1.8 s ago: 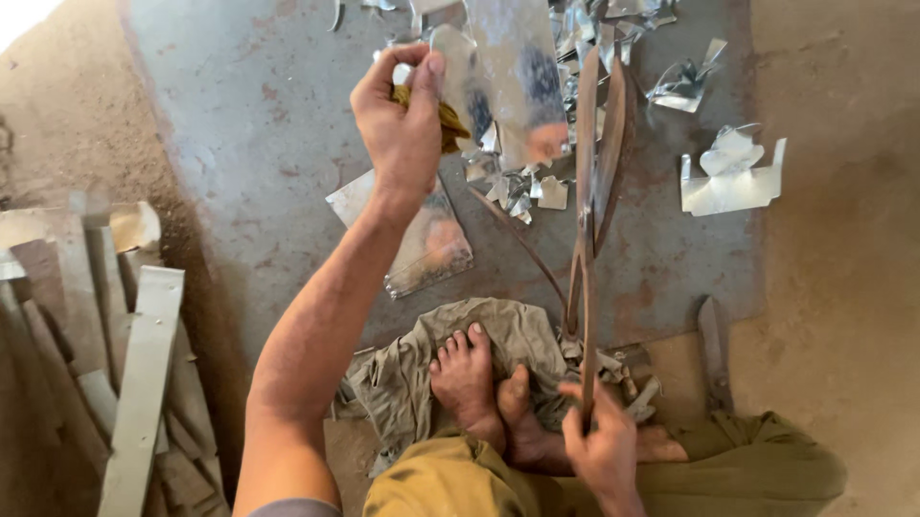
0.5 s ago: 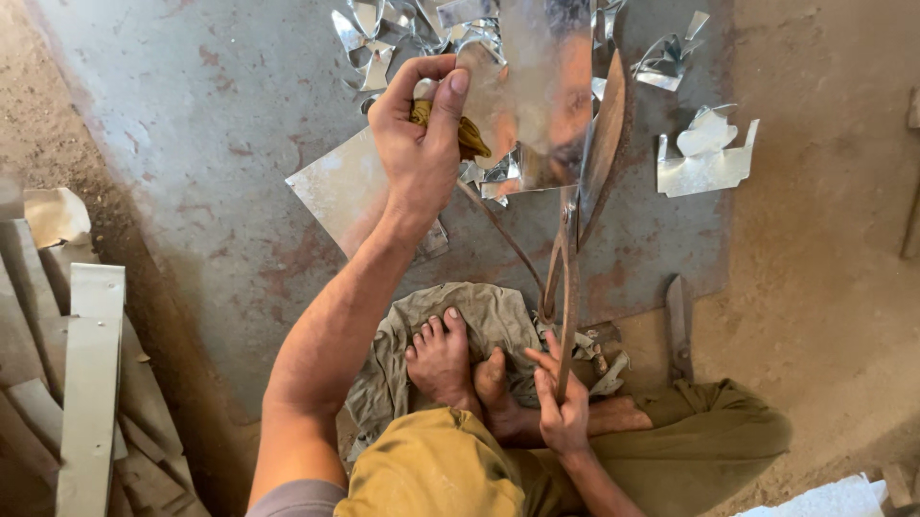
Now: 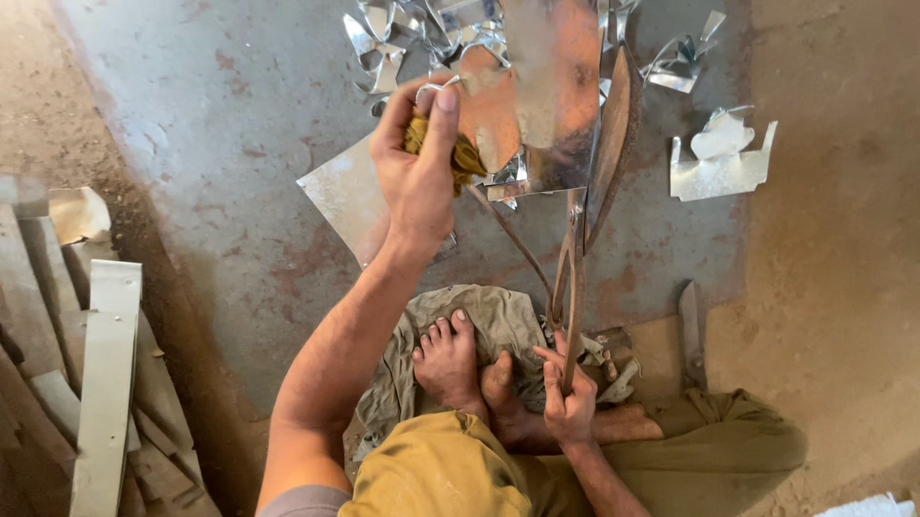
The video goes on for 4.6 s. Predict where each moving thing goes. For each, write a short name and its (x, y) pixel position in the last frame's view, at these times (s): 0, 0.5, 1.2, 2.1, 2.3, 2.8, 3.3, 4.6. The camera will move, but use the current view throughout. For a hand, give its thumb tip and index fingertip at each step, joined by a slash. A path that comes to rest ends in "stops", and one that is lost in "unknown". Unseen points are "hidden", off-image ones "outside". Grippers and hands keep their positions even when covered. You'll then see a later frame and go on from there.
large rusty metal shears: (578, 220) (571, 207) (574, 202) (581, 205) (581, 202) (578, 198) (572, 195) (584, 215)
shiny metal sheet with shaped outline: (535, 103) (704, 57) (697, 146) (715, 160) (719, 159) (681, 117) (519, 78) (514, 152)
crumpled yellow rag: (443, 149) (588, 100) (782, 34) (815, 68) (813, 75) (595, 6) (422, 51) (477, 66)
left hand: (448, 104)/(453, 97) (720, 41)/(707, 21) (783, 71)/(794, 46) (811, 96)/(816, 85) (804, 108)/(797, 104) (780, 44)/(758, 32) (454, 32)/(420, 54) (533, 65)/(500, 69)
right hand: (549, 361)/(539, 347) (548, 387)/(534, 365) (551, 403)/(533, 379) (550, 392)/(534, 371) (547, 388)/(534, 365) (544, 369)/(526, 356) (547, 369)/(526, 374) (550, 371)/(536, 360)

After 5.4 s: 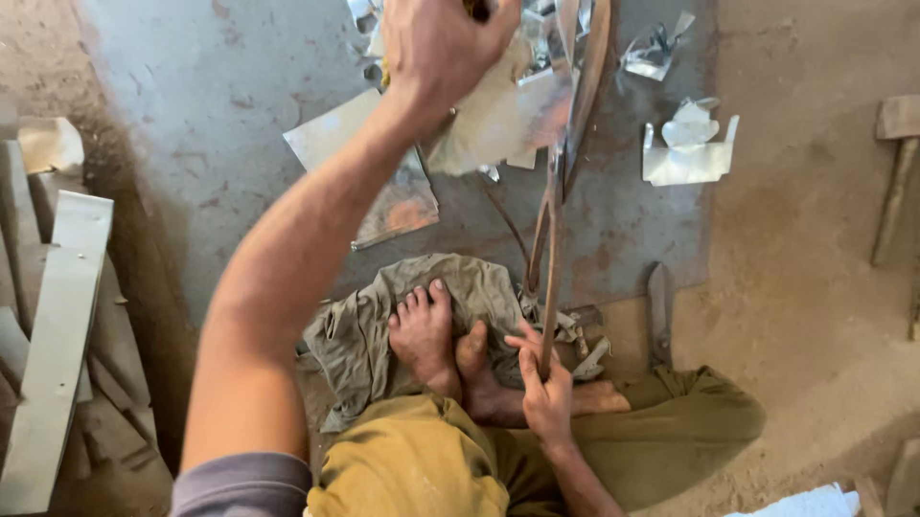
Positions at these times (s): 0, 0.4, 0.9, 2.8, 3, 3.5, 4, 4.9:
shiny metal sheet with shaped outline: (496, 108) (554, 111) (627, 116) (435, 41) (384, 160) (454, 286) (424, 240) (591, 262)
crumpled yellow rag: (474, 10) hidden hidden (358, 26) (331, 187) hidden hidden (396, 285)
left hand: outside/(477, 4) (671, 85)/(677, 60) (694, 91)/(723, 73) outside (321, 100)/(306, 154) (400, 229)/(392, 253) (374, 203)/(378, 228) (430, 275)/(412, 282)
right hand: (525, 347)/(509, 338) (524, 356)/(511, 343) (522, 367)/(508, 354) (521, 326)/(511, 316) (519, 324)/(555, 296) (495, 256)/(489, 250) (511, 218)/(468, 220) (629, 278)/(616, 284)

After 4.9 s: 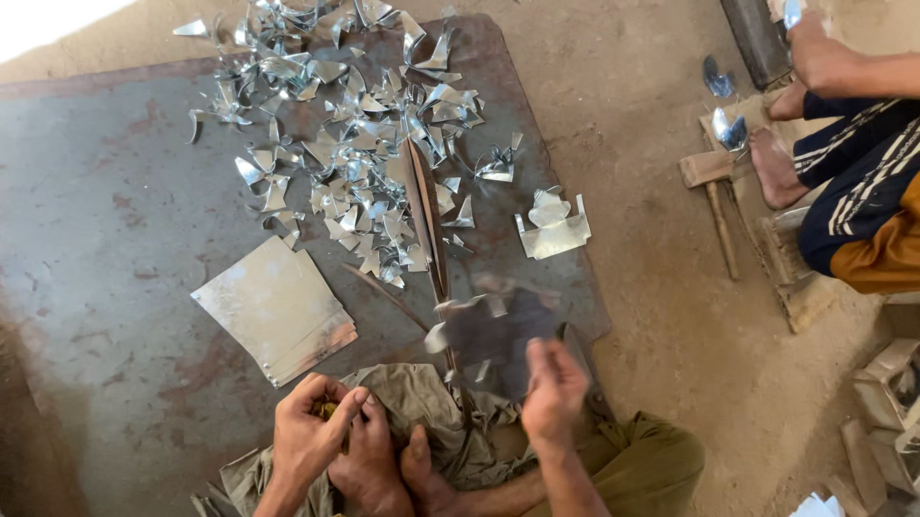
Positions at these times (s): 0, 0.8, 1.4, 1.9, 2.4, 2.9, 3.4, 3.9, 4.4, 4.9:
large rusty metal shears: (436, 261) (436, 261) (436, 261) (436, 261) (436, 261) (436, 261) (445, 267) (450, 279) stops
shiny metal sheet with shaped outline: (496, 337) (561, 229) stops
crumpled yellow rag: (328, 411) (299, 411) (290, 388) (279, 407) (328, 376) (331, 373) (255, 157) (354, 196) (356, 199) (320, 194)
square shiny metal sheet: (273, 309) (273, 309) (274, 307) (267, 314) (353, 355) (369, 360) (307, 144) (397, 172) stops
left hand: (360, 391)/(344, 403) (324, 390)/(304, 391) (301, 383)/(249, 348) (283, 394)/(258, 353) (301, 377)/(290, 316) (341, 357)/(329, 326) (272, 140)/(205, 99) (368, 177)/(319, 137) (372, 181)/(321, 139) (293, 168)/(264, 137)
right hand: (539, 343)/(530, 352) (494, 337)/(492, 326) (331, 333)/(347, 284) (319, 327)/(330, 330) (415, 395)/(426, 415) (427, 404)/(440, 421) (461, 448)/(478, 398) (475, 483)/(466, 481) (478, 473)/(468, 459) (466, 429)/(483, 389)

